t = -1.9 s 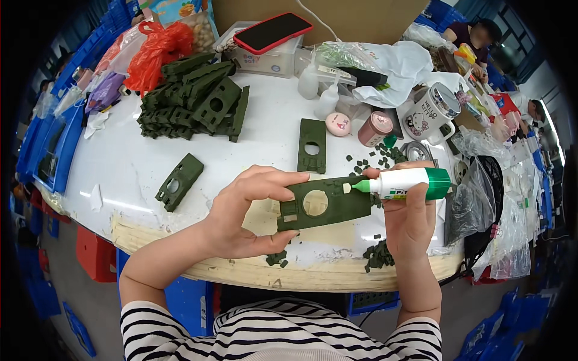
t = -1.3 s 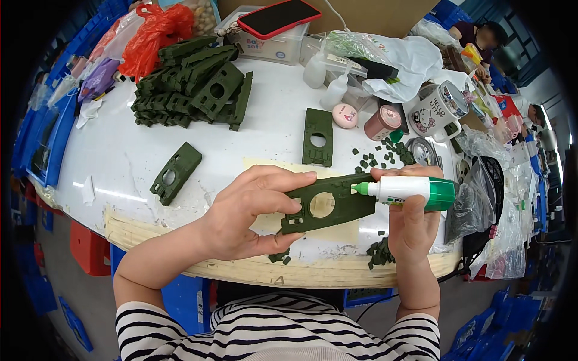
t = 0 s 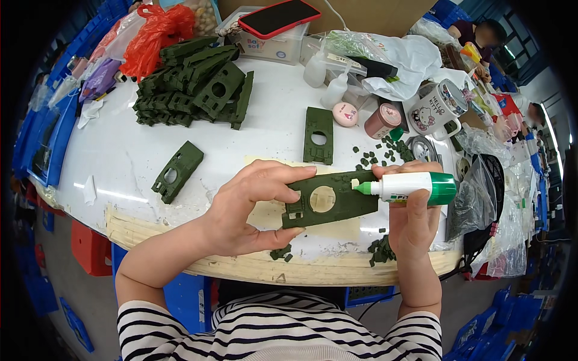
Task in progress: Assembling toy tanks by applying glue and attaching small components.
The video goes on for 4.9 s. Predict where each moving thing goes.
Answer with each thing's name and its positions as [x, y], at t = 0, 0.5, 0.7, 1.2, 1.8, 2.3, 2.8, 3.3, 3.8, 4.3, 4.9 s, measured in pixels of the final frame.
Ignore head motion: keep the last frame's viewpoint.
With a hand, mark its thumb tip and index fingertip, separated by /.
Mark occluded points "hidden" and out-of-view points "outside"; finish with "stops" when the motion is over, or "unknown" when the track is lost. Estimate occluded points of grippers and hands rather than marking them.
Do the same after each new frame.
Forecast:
white and green glue bottle: [408, 188] [407, 188] [407, 188] [407, 188] [374, 210] [367, 210] [367, 210] [367, 209] [367, 212] stops
green toy tank hull: [331, 199] [330, 199] [331, 199] [323, 192] [306, 250] stops
left hand: [298, 231]/[296, 198] [297, 231]/[295, 198] [298, 231]/[296, 197] [290, 224]/[280, 145] [292, 195]/[335, 197] [298, 198]/[331, 199] unknown

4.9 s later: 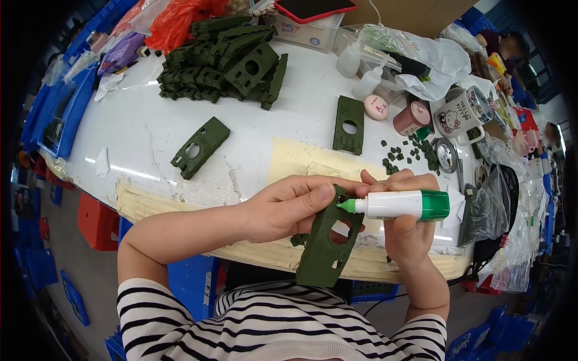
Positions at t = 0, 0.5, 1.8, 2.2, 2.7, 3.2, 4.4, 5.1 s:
white and green glue bottle: [397, 206] [421, 199] [416, 199] [417, 198] [415, 204] [414, 204] [443, 201] [435, 205]
green toy tank hull: [331, 237] [331, 234] [329, 233] [329, 233] [328, 232] hidden [223, 181] [222, 169]
left hand: [332, 181]/[365, 192] [330, 176]/[364, 186] [326, 177]/[356, 185] [325, 176]/[357, 184] [325, 173]/[362, 185] unknown
right hand: [402, 224]/[395, 182] [438, 214]/[414, 180] [425, 210]/[412, 181] [430, 211]/[412, 181] [426, 219]/[411, 184] [420, 218]/[410, 183] [473, 214]/[439, 180] [459, 221]/[433, 182]

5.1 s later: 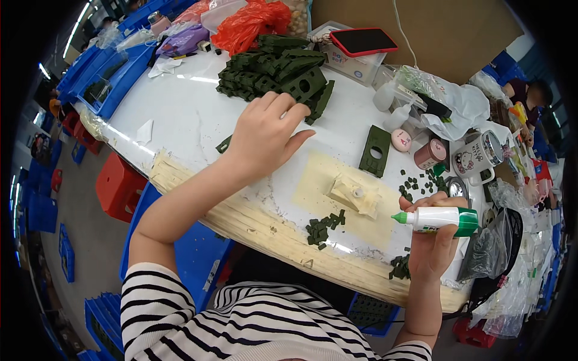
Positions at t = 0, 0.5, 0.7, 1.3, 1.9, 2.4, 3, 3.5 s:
white and green glue bottle: [437, 219] [442, 219] [441, 218] [456, 215] [445, 213] [438, 219] [455, 209] [446, 206]
green toy tank hull: [321, 102] [341, 101] [341, 100] [396, 154] [391, 178] [382, 182] [383, 191] [381, 193]
left hand: [307, 137]/[308, 108] [330, 102]/[330, 85] [332, 101]/[329, 92] [381, 131]/[389, 133] [368, 222]/[384, 145] [362, 210]/[383, 160] [363, 219]/[381, 168] [359, 219]/[378, 171]
right hand: [455, 231]/[438, 202] [454, 228]/[442, 201] [456, 226]/[442, 200] [472, 226]/[455, 197] [470, 223]/[442, 197] [463, 232]/[436, 203] [475, 225]/[459, 194] [454, 212]/[449, 191]

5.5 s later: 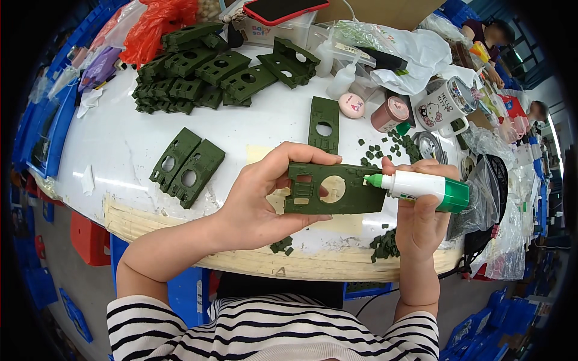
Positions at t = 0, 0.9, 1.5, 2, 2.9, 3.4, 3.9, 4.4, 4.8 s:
white and green glue bottle: [420, 188] [420, 191] [426, 185] [432, 191] [404, 197] stops
green toy tank hull: hidden hidden [334, 187] [336, 208] [340, 225] stops
right hand: [429, 201]/[421, 167] [429, 202]/[417, 171] [449, 194]/[425, 165] [461, 207]/[428, 171] [414, 214]/[402, 173] [412, 212]/[401, 175] [422, 211]/[401, 174] [413, 208]/[399, 174] [418, 209]/[401, 174]

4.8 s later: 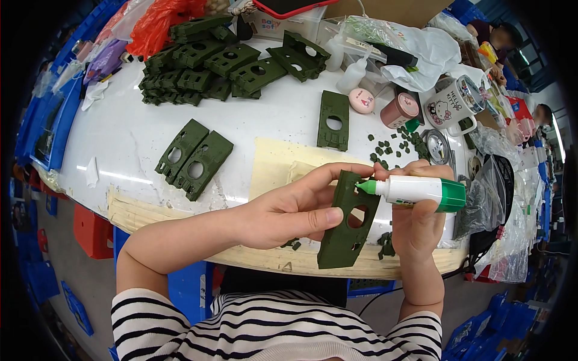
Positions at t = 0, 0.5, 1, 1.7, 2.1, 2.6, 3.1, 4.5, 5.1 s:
white and green glue bottle: [415, 191] [412, 195] [412, 195] [433, 191] [431, 191] [429, 190] stops
left hand: [349, 212]/[365, 171] [346, 204]/[368, 170] [346, 204]/[367, 170] [346, 203]/[360, 164] [338, 219]/[358, 177] [338, 221]/[361, 181] [338, 219]/[363, 176] [339, 214]/[367, 173] [338, 221]/[362, 179]
right hand: [429, 205]/[412, 170] [425, 212]/[410, 171] [423, 213]/[411, 170] [461, 204]/[429, 172] [455, 205]/[427, 170] [449, 204]/[423, 169] [448, 205]/[424, 168] [447, 206]/[423, 169] [447, 200]/[420, 167]

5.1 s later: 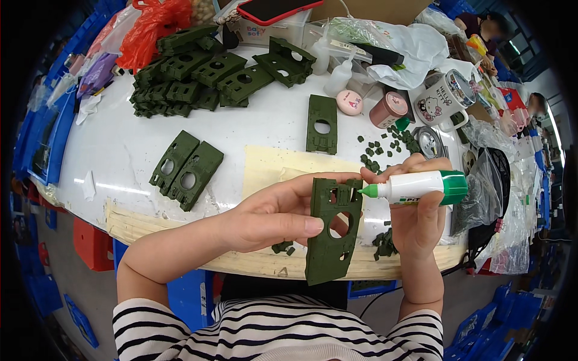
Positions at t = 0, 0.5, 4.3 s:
green toy tank hull: [334, 230] [335, 230] [219, 203]
left hand: [326, 225]/[351, 182] [325, 225]/[350, 182] [303, 314]/[316, 308]
right hand: [438, 199]/[409, 167] [451, 191]/[417, 168] [488, 163]/[473, 145]

